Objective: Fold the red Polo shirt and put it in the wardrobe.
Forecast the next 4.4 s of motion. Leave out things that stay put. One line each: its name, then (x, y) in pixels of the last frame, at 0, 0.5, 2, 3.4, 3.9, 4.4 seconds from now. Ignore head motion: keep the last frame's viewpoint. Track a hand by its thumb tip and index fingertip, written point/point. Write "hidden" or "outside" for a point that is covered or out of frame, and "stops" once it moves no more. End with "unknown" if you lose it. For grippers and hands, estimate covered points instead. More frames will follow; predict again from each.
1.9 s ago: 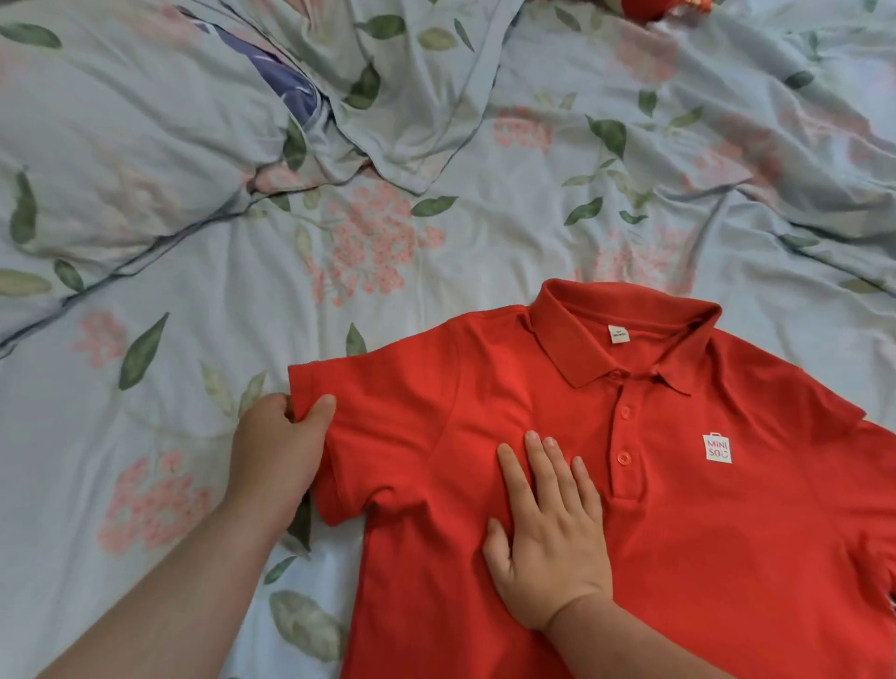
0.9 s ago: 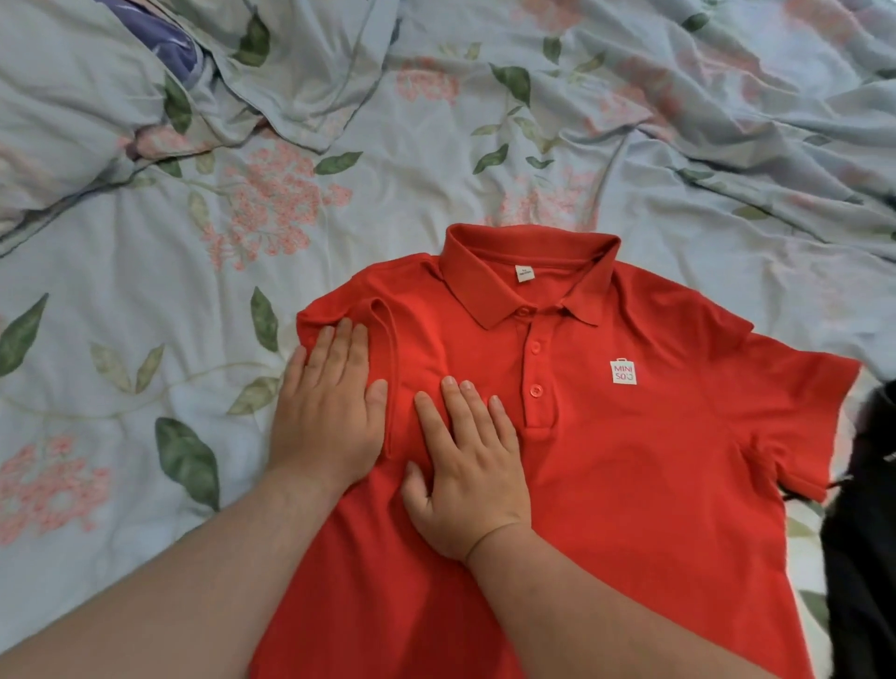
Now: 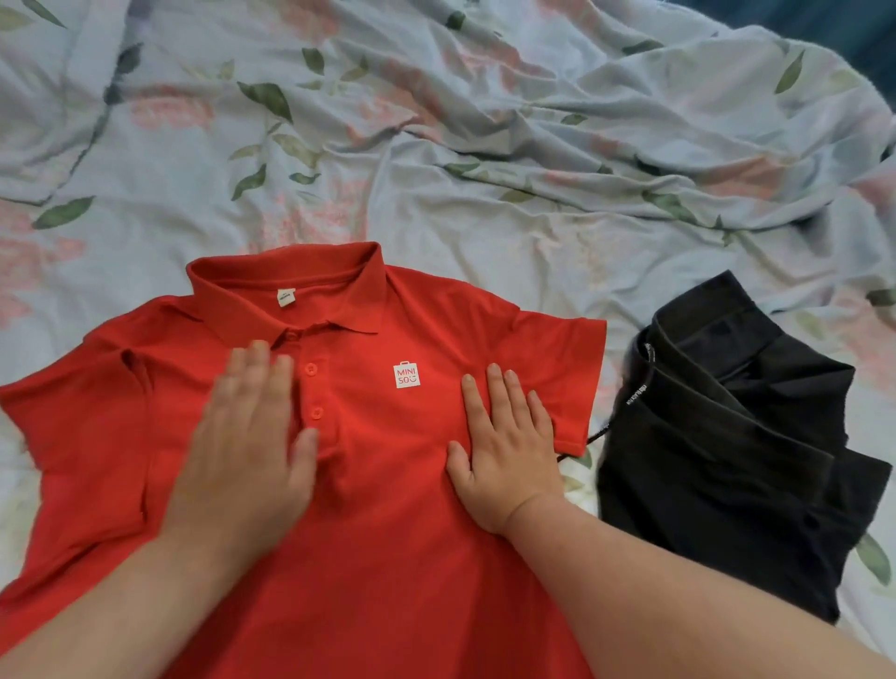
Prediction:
red polo shirt: (336, 532) (336, 532) (336, 485) (335, 618) (235, 611) (245, 445)
left hand: (299, 428)/(265, 357) (444, 411)/(429, 364) (444, 406)/(428, 361) outside outside outside
right hand: (452, 440)/(469, 377) (541, 399)/(524, 383) (477, 414)/(486, 358) outside outside/(591, 545) (498, 296)/(486, 254)

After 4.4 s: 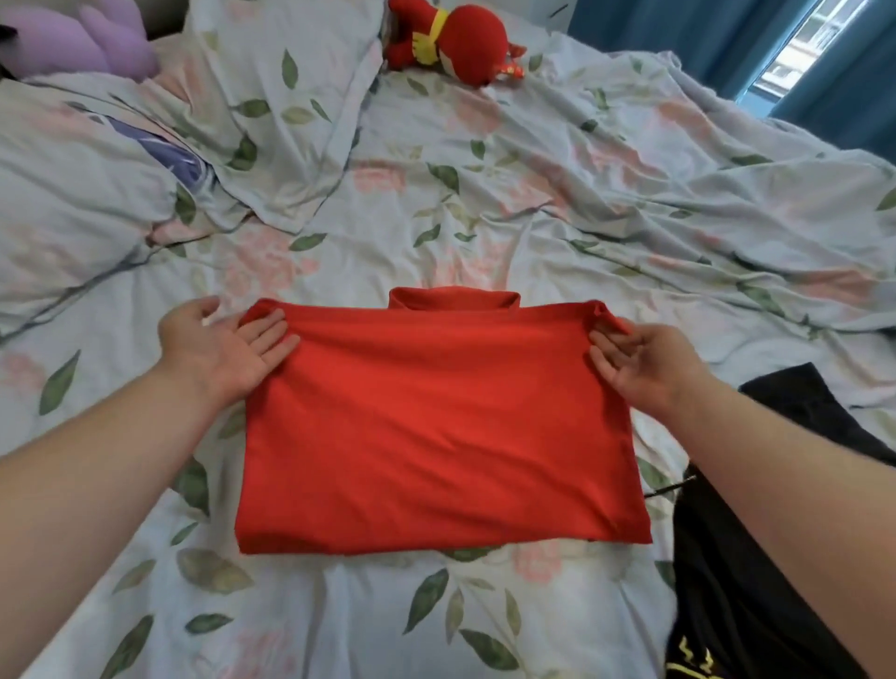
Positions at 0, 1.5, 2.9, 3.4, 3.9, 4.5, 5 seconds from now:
red polo shirt: (441, 420) (444, 405) outside (390, 453) (406, 438) (392, 421) (316, 429)
left hand: (228, 304)/(258, 313) (284, 502)/(293, 507) outside (173, 302)/(184, 309) (312, 379)/(294, 349) (450, 465)/(436, 405) (275, 421)/(331, 434)
right hand: (616, 352)/(607, 319) (624, 505)/(623, 515) outside (615, 376)/(605, 370) (559, 403)/(576, 405) (565, 463)/(553, 430) (328, 416)/(340, 351)

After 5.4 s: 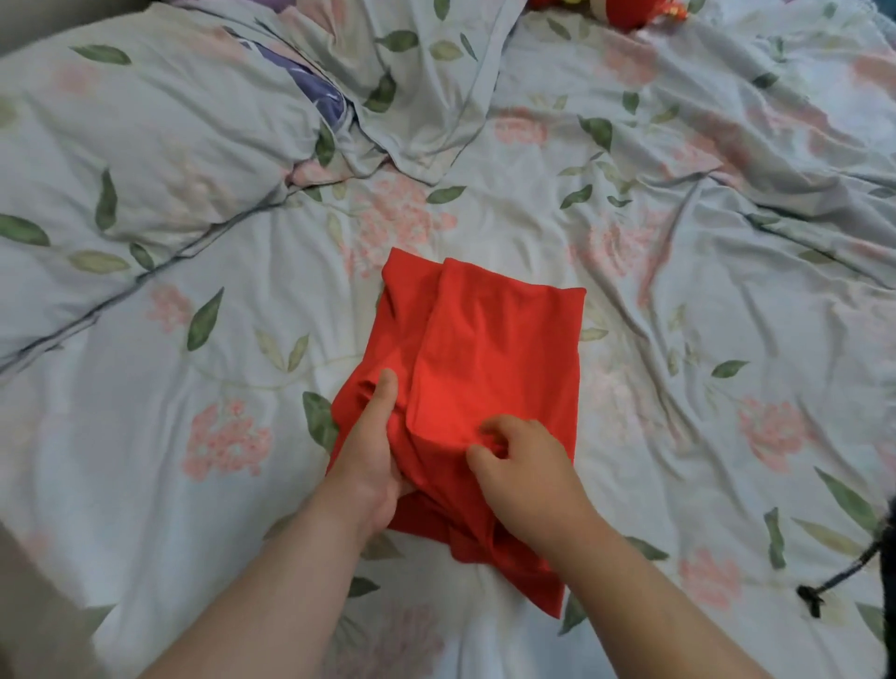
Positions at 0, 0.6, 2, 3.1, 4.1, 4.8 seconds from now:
red polo shirt: (469, 406) (471, 411) (464, 443) outside (482, 599) (486, 600)
left hand: (396, 368)/(443, 392) (459, 358)/(457, 344) (396, 510)/(360, 521) (340, 669)/outside (426, 546)/(374, 550) (409, 551)/(368, 551)
right hand: (476, 441)/(472, 424) (493, 421)/(502, 387) (531, 559)/(531, 540) outside/(585, 676) (546, 544)/(575, 568) (554, 556)/(583, 575)

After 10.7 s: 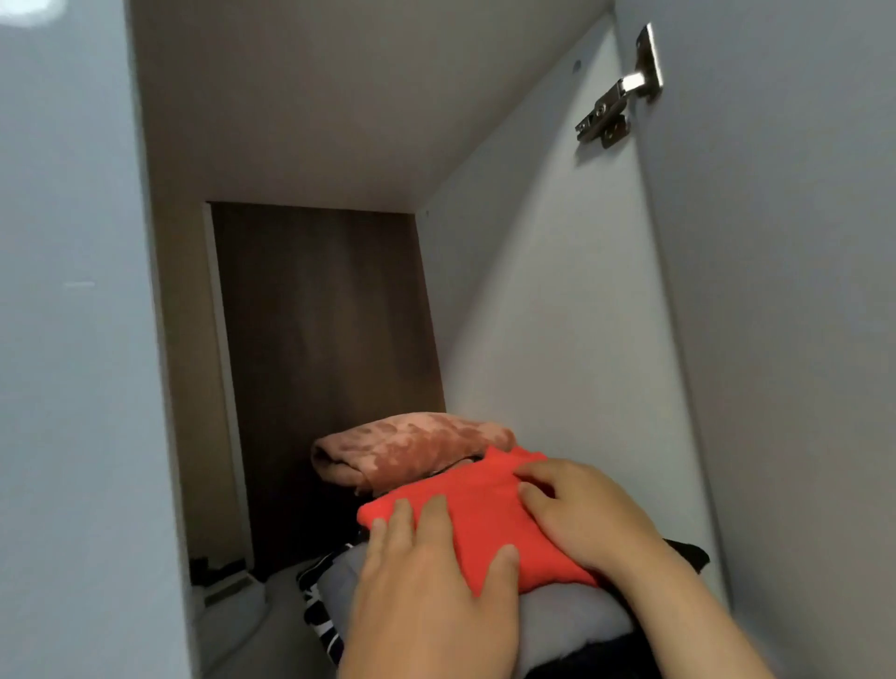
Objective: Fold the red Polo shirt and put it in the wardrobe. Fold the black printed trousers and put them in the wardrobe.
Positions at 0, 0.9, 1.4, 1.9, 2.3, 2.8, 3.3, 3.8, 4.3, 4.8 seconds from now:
red polo shirt: (476, 515) (408, 579) (408, 579) hidden hidden hidden hidden hidden hidden hidden
right hand: (519, 484)/(509, 466) outside/(176, 655) unknown

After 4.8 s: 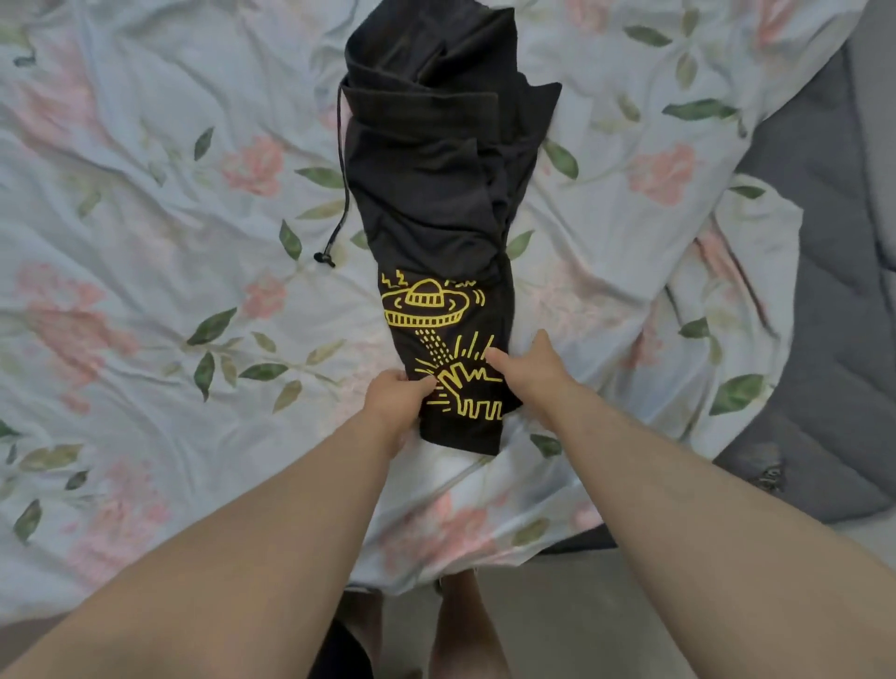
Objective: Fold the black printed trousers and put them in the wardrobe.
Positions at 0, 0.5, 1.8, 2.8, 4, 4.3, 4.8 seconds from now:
black trousers with yellow print: (434, 231) (443, 301) (376, 433) hidden hidden hidden hidden
left hand: (432, 381)/(428, 381) (421, 302)/(429, 320) (409, 395)/(407, 398) unknown
right hand: (483, 348)/(518, 340) (474, 524)/(469, 518) (451, 388)/(452, 414) unknown

